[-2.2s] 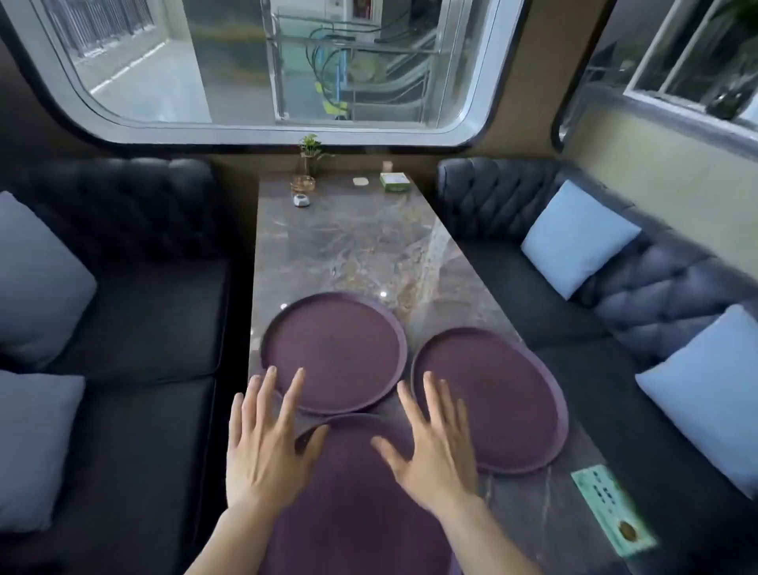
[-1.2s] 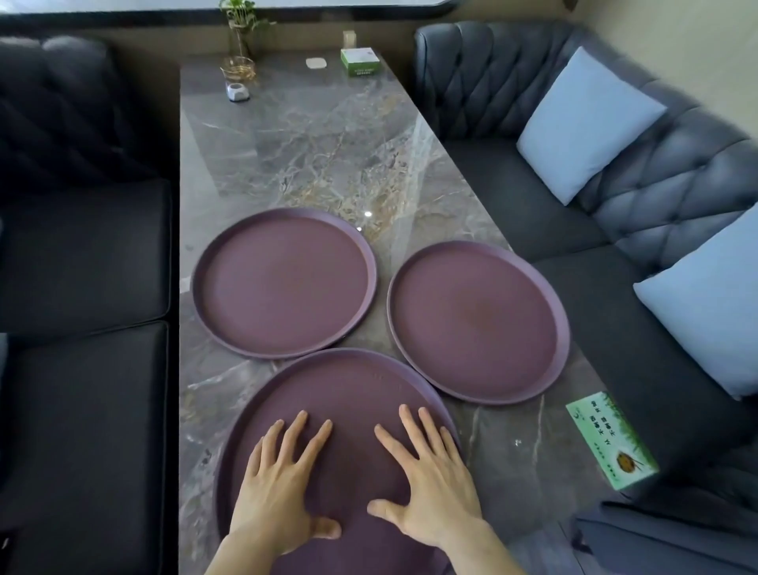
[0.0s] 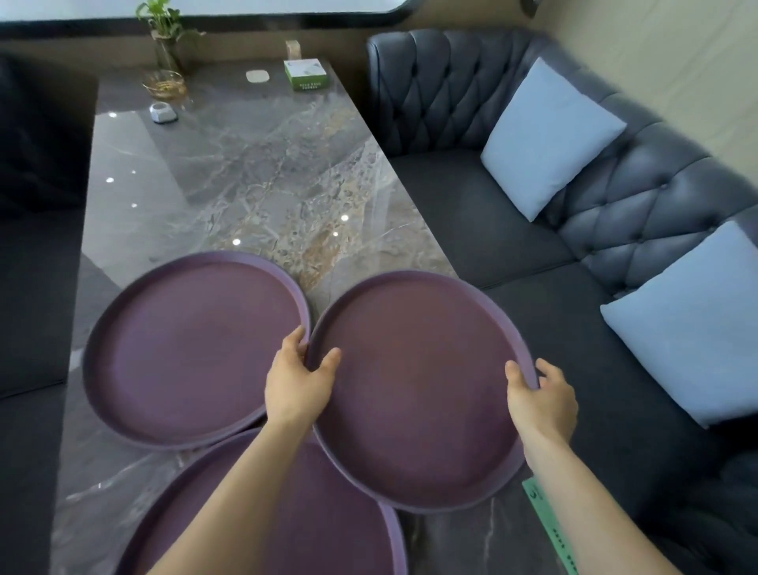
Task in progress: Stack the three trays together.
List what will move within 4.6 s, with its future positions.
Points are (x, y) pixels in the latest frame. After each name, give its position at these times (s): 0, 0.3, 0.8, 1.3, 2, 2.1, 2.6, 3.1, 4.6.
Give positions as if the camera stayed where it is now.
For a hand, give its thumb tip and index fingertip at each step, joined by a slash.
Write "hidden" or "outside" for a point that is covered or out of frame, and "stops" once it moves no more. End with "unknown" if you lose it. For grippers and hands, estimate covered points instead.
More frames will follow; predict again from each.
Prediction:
round purple tray: (420, 389) (344, 479) (299, 538) (312, 527) (313, 531) (313, 531) (313, 531) (313, 531) hidden
round purple tray: (195, 349) (195, 349) (195, 349) (195, 349) (195, 349) (195, 349) (195, 349) (195, 345) outside
left hand: (337, 350)/(299, 327) (189, 473)/(181, 464) outside outside (113, 563)/outside (119, 526)/(105, 530) (102, 382)/(61, 389) (82, 343)/(40, 361) outside
right hand: (511, 360)/(538, 361) (446, 455)/(463, 446) outside/(400, 544) (360, 572)/(397, 535) (357, 538)/(394, 531) (359, 503)/(390, 486) (291, 332)/(319, 317) (255, 286)/(297, 275) outside/(414, 554)

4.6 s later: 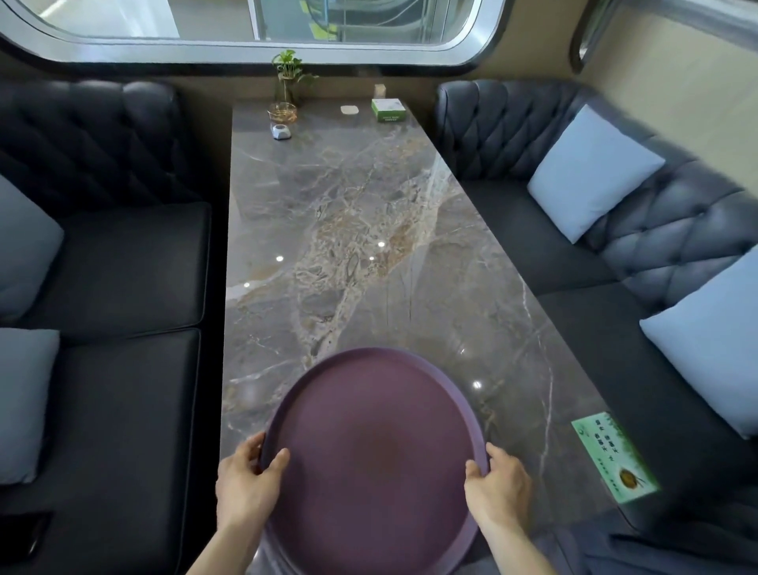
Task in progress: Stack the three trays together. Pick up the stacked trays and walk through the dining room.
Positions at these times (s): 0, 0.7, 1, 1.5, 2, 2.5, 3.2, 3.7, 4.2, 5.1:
round purple tray: hidden hidden hidden hidden (319, 246) (283, 112) (669, 191) outside hidden hidden
round purple tray: (374, 465) (371, 464) (371, 463) (366, 443) (297, 214) outside outside hidden hidden hidden
round purple tray: hidden hidden hidden hidden (296, 235) (197, 11) outside hidden hidden hidden
left hand: (291, 451)/(270, 435) (271, 448)/(261, 437) (259, 452)/(264, 442) (268, 426)/(254, 422) (124, 200)/(89, 156) outside outside unknown
right hand: (469, 463)/(488, 446) (483, 470)/(481, 446) (483, 475)/(479, 459) (482, 432)/(479, 415) (448, 136)/(479, 123) outside outside unknown

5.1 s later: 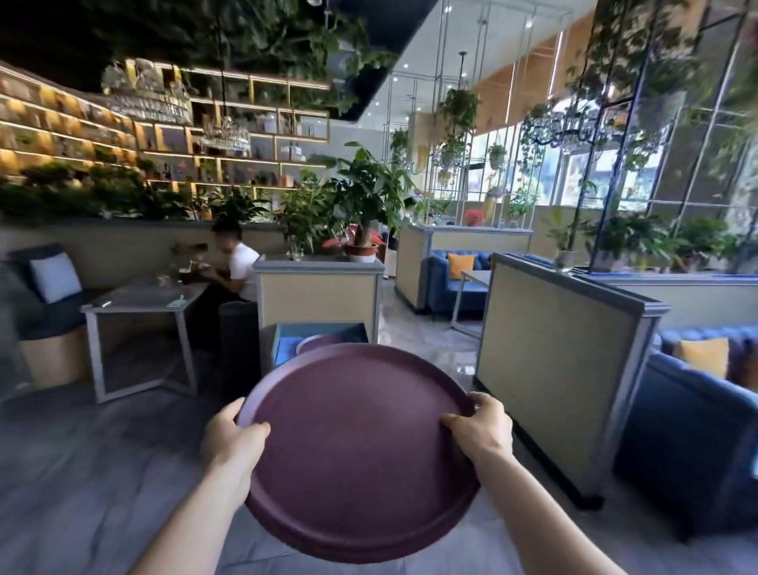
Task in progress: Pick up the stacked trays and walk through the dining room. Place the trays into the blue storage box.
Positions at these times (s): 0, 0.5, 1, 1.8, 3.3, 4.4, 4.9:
round purple tray: (359, 452) (372, 418) (350, 367) hidden hidden hidden hidden
round purple tray: (359, 442) (371, 412) (349, 364) (332, 326) (328, 349) stops
round purple tray: (359, 459) (373, 424) (350, 371) hidden hidden hidden hidden
left hand: (263, 430)/(257, 405) (295, 400)/(278, 378) (295, 355)/(282, 342) (298, 319)/(288, 313) (308, 347)/(294, 344) (313, 349)/(295, 345) (328, 351)/(315, 339)
right hand: (445, 417)/(466, 399) (438, 389)/(453, 377) (393, 345)/(408, 339) (361, 315)/(371, 313) (352, 338)/(360, 340) (345, 348)/(361, 340) (338, 351)/(342, 334)

